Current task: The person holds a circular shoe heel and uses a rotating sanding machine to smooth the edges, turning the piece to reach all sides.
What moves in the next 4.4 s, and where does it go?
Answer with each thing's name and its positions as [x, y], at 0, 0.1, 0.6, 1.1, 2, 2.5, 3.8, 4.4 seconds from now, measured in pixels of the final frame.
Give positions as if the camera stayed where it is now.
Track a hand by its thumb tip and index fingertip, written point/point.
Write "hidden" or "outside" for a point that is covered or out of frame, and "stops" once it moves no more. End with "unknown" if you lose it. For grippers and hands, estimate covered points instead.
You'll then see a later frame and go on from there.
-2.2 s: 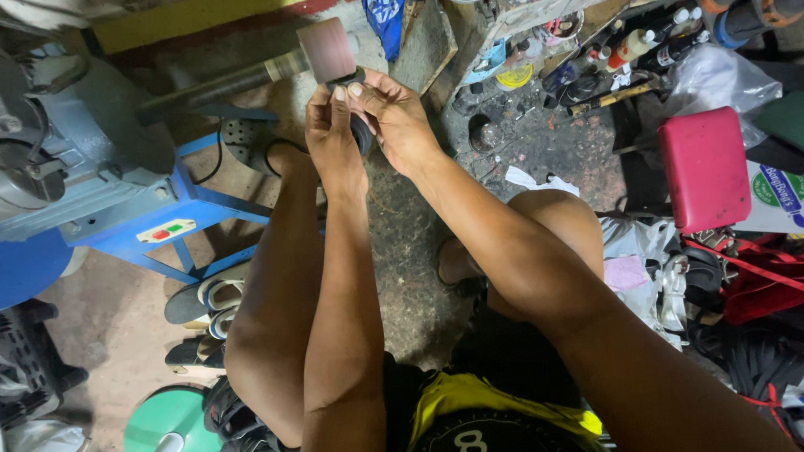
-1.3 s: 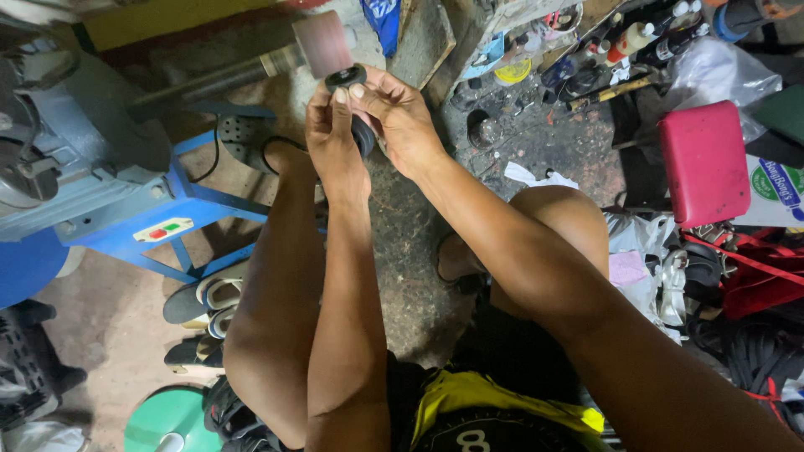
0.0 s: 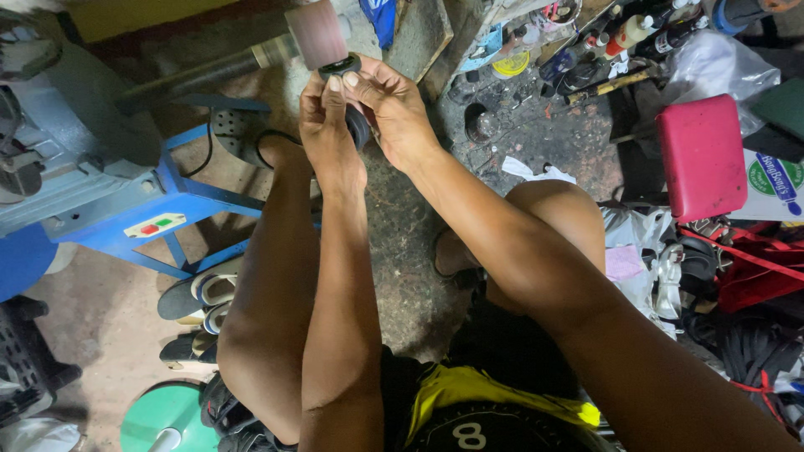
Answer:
left hand: [331, 85]/[329, 68] [333, 88]/[329, 71] [338, 94]/[321, 79] [350, 95]/[318, 78] [347, 85]/[327, 70] [346, 78]/[323, 69] [343, 78]/[329, 64] [339, 74]/[327, 66]
right hand: [351, 77]/[343, 57] [350, 79]/[342, 59] [363, 75]/[350, 70] [372, 77]/[351, 76] [364, 76]/[352, 63] [362, 72]/[353, 63] [362, 72]/[352, 64] [357, 69]/[347, 59]

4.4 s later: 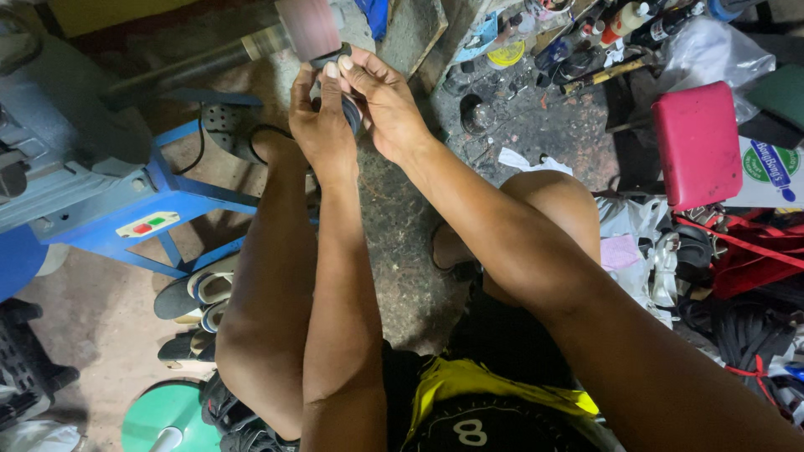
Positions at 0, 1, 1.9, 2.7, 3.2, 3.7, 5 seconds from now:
black round wheel-like disc: [329, 56] [335, 61] [328, 57] [371, 74] [381, 92] [385, 100] [378, 108]
black round wheel-like disc: [350, 114] [355, 122] [347, 119] [359, 139] hidden hidden hidden
left hand: [329, 69]/[317, 60] [336, 78]/[324, 61] [326, 72]/[319, 56] [343, 90]/[339, 72] [372, 107]/[364, 89] [376, 112]/[367, 107] [369, 108]/[360, 107]
right hand: [348, 64]/[338, 54] [352, 72]/[340, 56] [342, 66]/[332, 48] [391, 68]/[366, 64] [401, 75]/[379, 88] [396, 71]/[383, 99] [376, 90]/[380, 104]

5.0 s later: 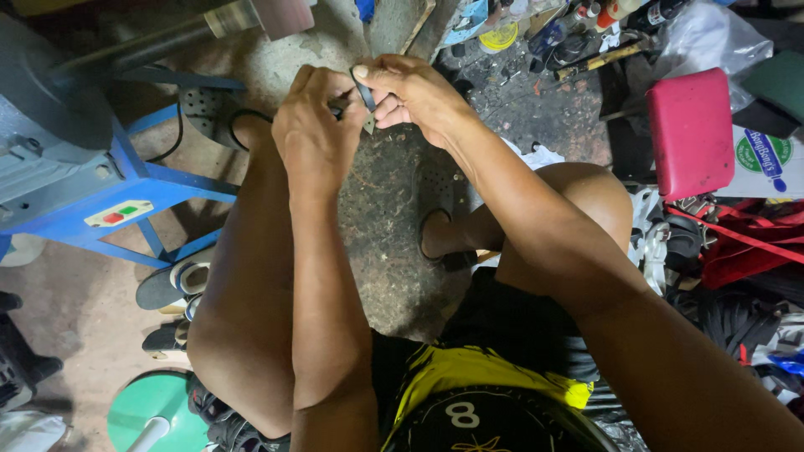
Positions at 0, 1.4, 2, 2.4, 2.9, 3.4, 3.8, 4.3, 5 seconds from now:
black round wheel-like disc: [363, 90] [363, 67] [342, 64] [318, 60] [316, 52] [311, 41] stops
left hand: [352, 90]/[343, 89] [374, 94]/[345, 63] [335, 81]/[318, 58] [331, 75]/[304, 52] [323, 69]/[301, 50] [317, 60]/[301, 39] [312, 53]/[297, 36] stops
right hand: [360, 70]/[365, 86] [388, 40]/[365, 63] [362, 67]/[345, 55] [341, 58]/[335, 58] [336, 56]/[325, 51] [329, 45]/[316, 45] [328, 39]/[317, 37] stops

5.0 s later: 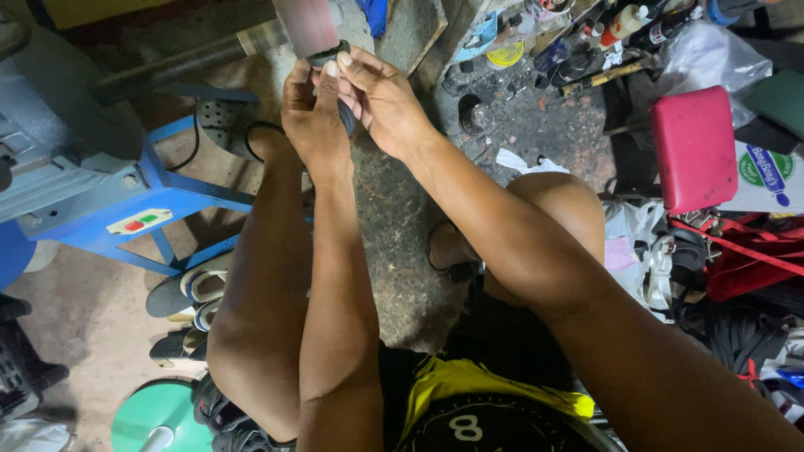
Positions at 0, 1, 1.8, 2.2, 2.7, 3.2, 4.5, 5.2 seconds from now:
black round wheel-like disc: [328, 54] [350, 81] [367, 95] [377, 85] [377, 89] [410, 60] [411, 74] [399, 80]
black round wheel-like disc: [345, 118] [348, 140] [334, 122] [350, 151] [333, 124] hidden [364, 134] [356, 131]
left hand: [328, 69]/[318, 56] [331, 93]/[326, 72] [356, 104]/[349, 109] [335, 100]/[340, 108] [370, 101]/[361, 95] [349, 100]/[358, 116] [430, 92]/[381, 49] [418, 103]/[371, 51]
right hand: [346, 58]/[337, 59] [365, 98]/[349, 61] [382, 99]/[361, 71] [394, 114]/[376, 50] [393, 120]/[381, 36] [441, 61]/[401, 19] [459, 60]/[399, 47] [446, 70]/[401, 58]

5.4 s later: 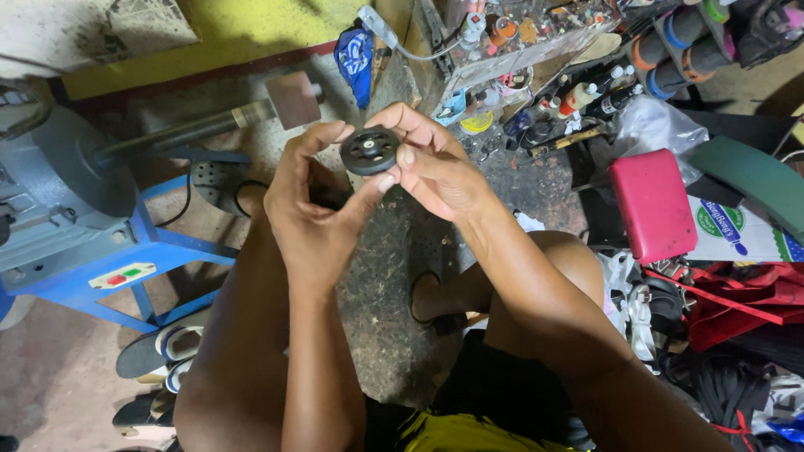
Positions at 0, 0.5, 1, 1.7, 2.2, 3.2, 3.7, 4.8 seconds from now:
black round wheel-like disc: [371, 149] [328, 141] [314, 128] [322, 156] [346, 261] [334, 269] stops
black round wheel-like disc: hidden hidden hidden hidden [245, 238] [314, 199] [304, 163] [305, 138]
black round wheel-like disc: [329, 195] [338, 204] [331, 189] [284, 226] [241, 261] [292, 235] [303, 230] [312, 195]
left hand: [386, 177]/[339, 131] [332, 158]/[313, 137] [315, 145]/[306, 128] [264, 163]/[277, 164] [205, 219]/[215, 202] [289, 201]/[308, 178] [305, 183]/[308, 158] [304, 154]/[305, 135]
right hand: [403, 150]/[370, 130] [346, 148]/[335, 135] [329, 134]/[323, 127] [338, 169]/[333, 142] [340, 263]/[339, 244] [326, 218]/[306, 183] [327, 169]/[309, 149] [320, 146]/[311, 135]

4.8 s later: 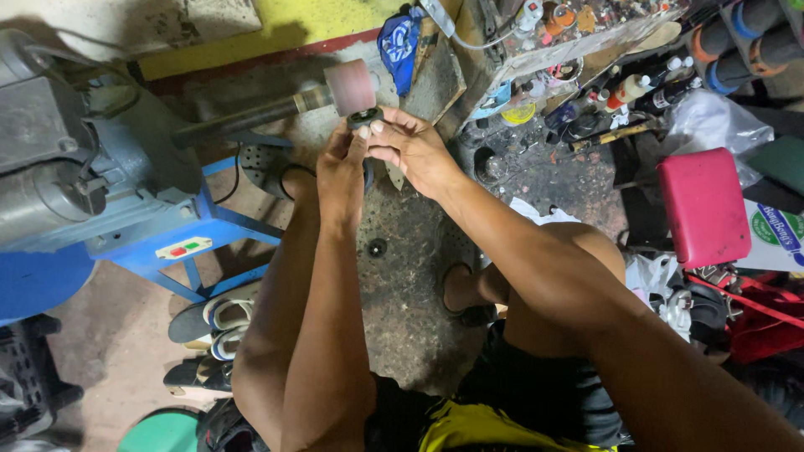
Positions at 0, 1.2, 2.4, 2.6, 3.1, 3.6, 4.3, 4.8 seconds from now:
left hand: [363, 133]/[365, 115] [362, 125]/[367, 109] [360, 123]/[366, 108] [362, 125]/[367, 111] [360, 122]/[366, 109] [363, 134]/[362, 117] [376, 140]/[356, 128] [375, 136]/[349, 122]
right hand: [378, 126]/[368, 116] [379, 118]/[368, 107] [377, 117]/[366, 103] [378, 120]/[367, 107] [376, 116]/[367, 104] [386, 121]/[372, 111] [402, 114]/[373, 112] [391, 125]/[378, 118]

